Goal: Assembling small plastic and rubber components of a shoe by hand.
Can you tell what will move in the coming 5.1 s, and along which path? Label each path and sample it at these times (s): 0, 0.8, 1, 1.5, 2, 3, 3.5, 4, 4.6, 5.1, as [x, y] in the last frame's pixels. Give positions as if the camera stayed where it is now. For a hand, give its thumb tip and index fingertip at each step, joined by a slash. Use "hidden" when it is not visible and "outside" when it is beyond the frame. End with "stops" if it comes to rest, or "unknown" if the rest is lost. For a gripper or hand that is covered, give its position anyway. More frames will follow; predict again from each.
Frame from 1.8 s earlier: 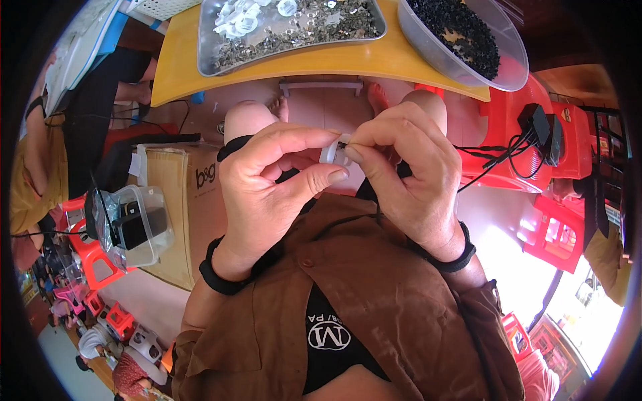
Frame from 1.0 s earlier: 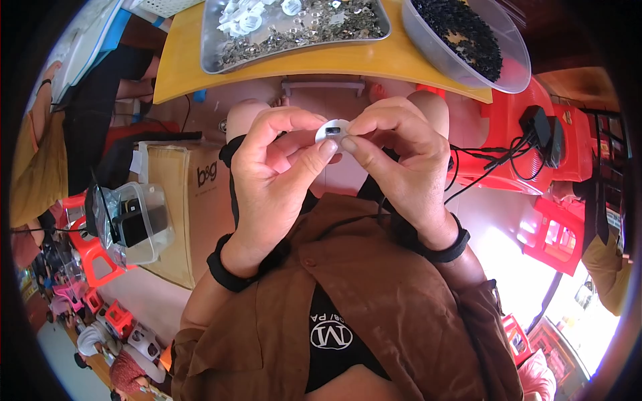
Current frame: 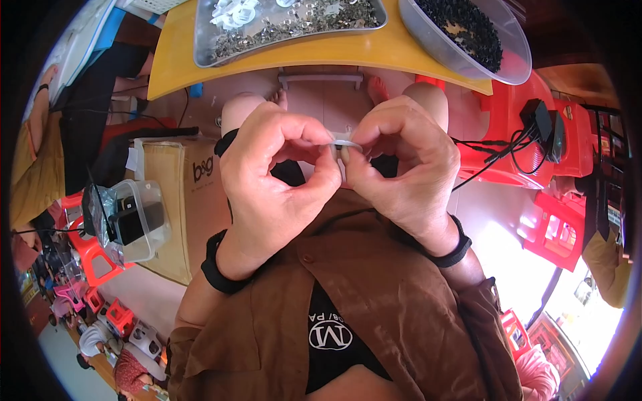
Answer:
round white plastic housing: [343, 144] [343, 130] [342, 131] [344, 140] [345, 138] [354, 137] [340, 131] [348, 141] [342, 143] [336, 144]
left hand: [323, 146]/[318, 135] [328, 143]/[332, 120] [326, 143]/[330, 120] [325, 150]/[330, 130] [320, 146]/[325, 129] [337, 152]/[351, 144] [335, 146]/[334, 119] [330, 152]/[331, 134] [329, 162]/[315, 140] [326, 153]/[318, 136]
right hand: [350, 147]/[361, 137] [349, 141]/[357, 116] [349, 141]/[358, 120] [350, 148]/[360, 131] [350, 144]/[360, 131] [358, 149]/[372, 138] [347, 138]/[354, 116] [350, 145]/[361, 131] [355, 159]/[361, 153] [346, 152]/[355, 142]

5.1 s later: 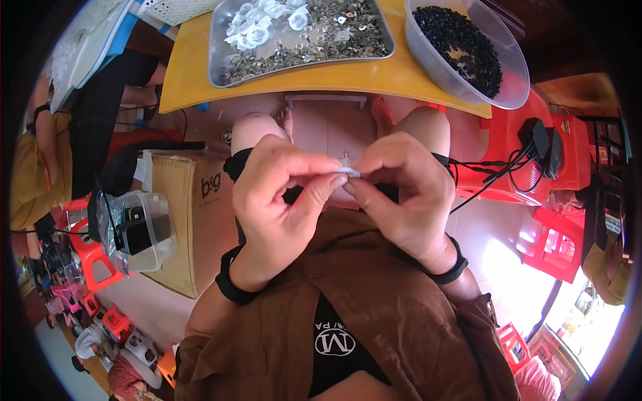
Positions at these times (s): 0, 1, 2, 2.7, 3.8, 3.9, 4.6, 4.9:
round white plastic housing: [347, 171] [339, 171] [317, 170] hidden hidden hidden hidden hidden
round white plastic housing: [299, 20] [299, 20] [299, 20] [299, 20] [307, 24] [305, 26] [277, 164] [301, 182]
left hand: [337, 179]/[331, 165] [319, 155]/[328, 154] [310, 162]/[309, 158] [306, 165]/[305, 139] [294, 169]/[294, 158] [294, 169]/[294, 158] [293, 185]/[285, 135] [298, 196]/[290, 124]
right hand: [356, 179]/[365, 171] [353, 174]/[349, 152] [327, 173]/[323, 158] outside [325, 32]/[324, 19] [325, 33]/[325, 20] [307, 179]/[295, 155] [314, 193]/[301, 154]

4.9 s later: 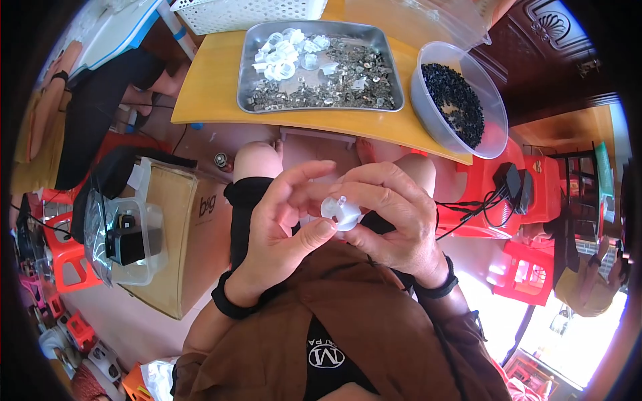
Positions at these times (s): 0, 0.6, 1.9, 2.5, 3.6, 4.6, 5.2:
round white plastic housing: [341, 212] [336, 195] [333, 209] [306, 188] [289, 187] [291, 193] [319, 192]
small metal clip: hidden hidden hidden hidden hidden [338, 76] [352, 183]
left hand: [333, 223]/[328, 162] [323, 207]/[324, 169] [310, 195]/[330, 189] [294, 188]/[302, 172] [284, 189]/[285, 174] [272, 187]/[292, 174] [305, 179]/[323, 167]
right hand: [339, 222]/[344, 188] [338, 198]/[341, 172] [324, 222]/[338, 196] [362, 105]/[358, 92] [341, 82]/[340, 79] [343, 78]/[340, 72] [349, 173]/[354, 154]

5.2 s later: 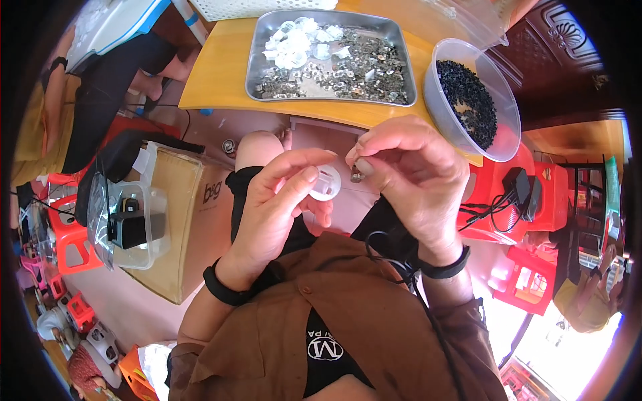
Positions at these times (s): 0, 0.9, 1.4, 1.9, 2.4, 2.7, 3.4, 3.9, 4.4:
round white plastic housing: [323, 182] [355, 185] [352, 182] [360, 196] [363, 200] [371, 200] [367, 196] [361, 181] [350, 191]
small metal clip: [357, 175] [361, 178] [367, 188] [374, 199] [370, 199] [373, 199] [364, 202] hidden hidden
left hand: [309, 168]/[328, 157] [353, 179]/[351, 175] [362, 199]/[366, 164] [362, 217]/[360, 173] [361, 217]/[369, 179] [363, 216]/[372, 181] [358, 205]/[366, 186] [357, 190]/[354, 173] [346, 186]/[344, 175]
right hand: [355, 165]/[360, 145] [383, 186]/[393, 175] [393, 181]/[402, 175] [379, 201]/[393, 196] [378, 200]/[390, 196] [385, 202]/[391, 194] [377, 205]/[385, 198] [374, 208]/[375, 177] [355, 206]/[361, 174]

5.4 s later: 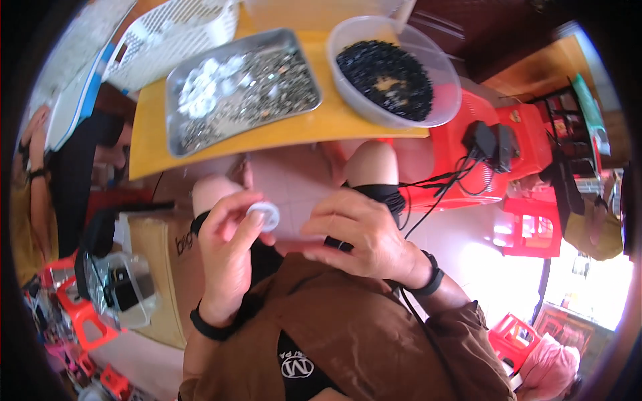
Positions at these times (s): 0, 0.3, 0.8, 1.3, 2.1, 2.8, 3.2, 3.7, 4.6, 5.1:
small black insert: hidden hidden hidden hidden [317, 182] [292, 211] [280, 225] [281, 230] [293, 233] [290, 226]
left hand: [258, 212]/[258, 193] [264, 212]/[264, 196] [249, 214]/[249, 200] [249, 218]/[250, 198] [269, 221]/[271, 193] [281, 233]/[284, 220] [272, 230]/[276, 220] [276, 233]/[274, 224] [281, 232]/[275, 227] [284, 232]/[277, 222]
right hand: [313, 252]/[312, 226] [380, 285]/[383, 279] [413, 110]/[409, 101] [390, 89]/[385, 84] [325, 185]/[314, 160] [289, 234]/[282, 218] [302, 229]/[305, 208] [287, 241]/[292, 221] [296, 236]/[289, 221] [293, 234]/[295, 219]

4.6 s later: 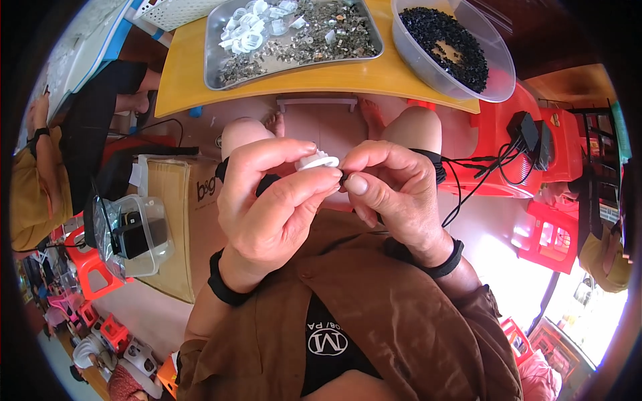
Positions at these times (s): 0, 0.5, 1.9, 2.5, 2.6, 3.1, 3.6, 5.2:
round white plastic housing: [317, 161] [319, 156] [334, 163] [340, 169] [340, 168] [341, 172] [338, 157] [350, 165]
small black insert: [344, 178] [340, 171] [355, 162] [344, 162] [344, 162] [343, 165] [336, 153] hidden
left hand: [329, 176]/[327, 167] [332, 177]/[325, 165] [334, 182]/[324, 134] [342, 189]/[333, 146] [342, 189]/[334, 150] [339, 186]/[338, 157] [332, 166]/[334, 142] [333, 170]/[334, 158]
right hand: [348, 182]/[339, 165] [344, 180]/[347, 163] [360, 169]/[365, 159] [361, 165]/[361, 154] [360, 164]/[361, 155] [360, 165]/[362, 160] [349, 165]/[358, 145] [351, 170]/[364, 157]

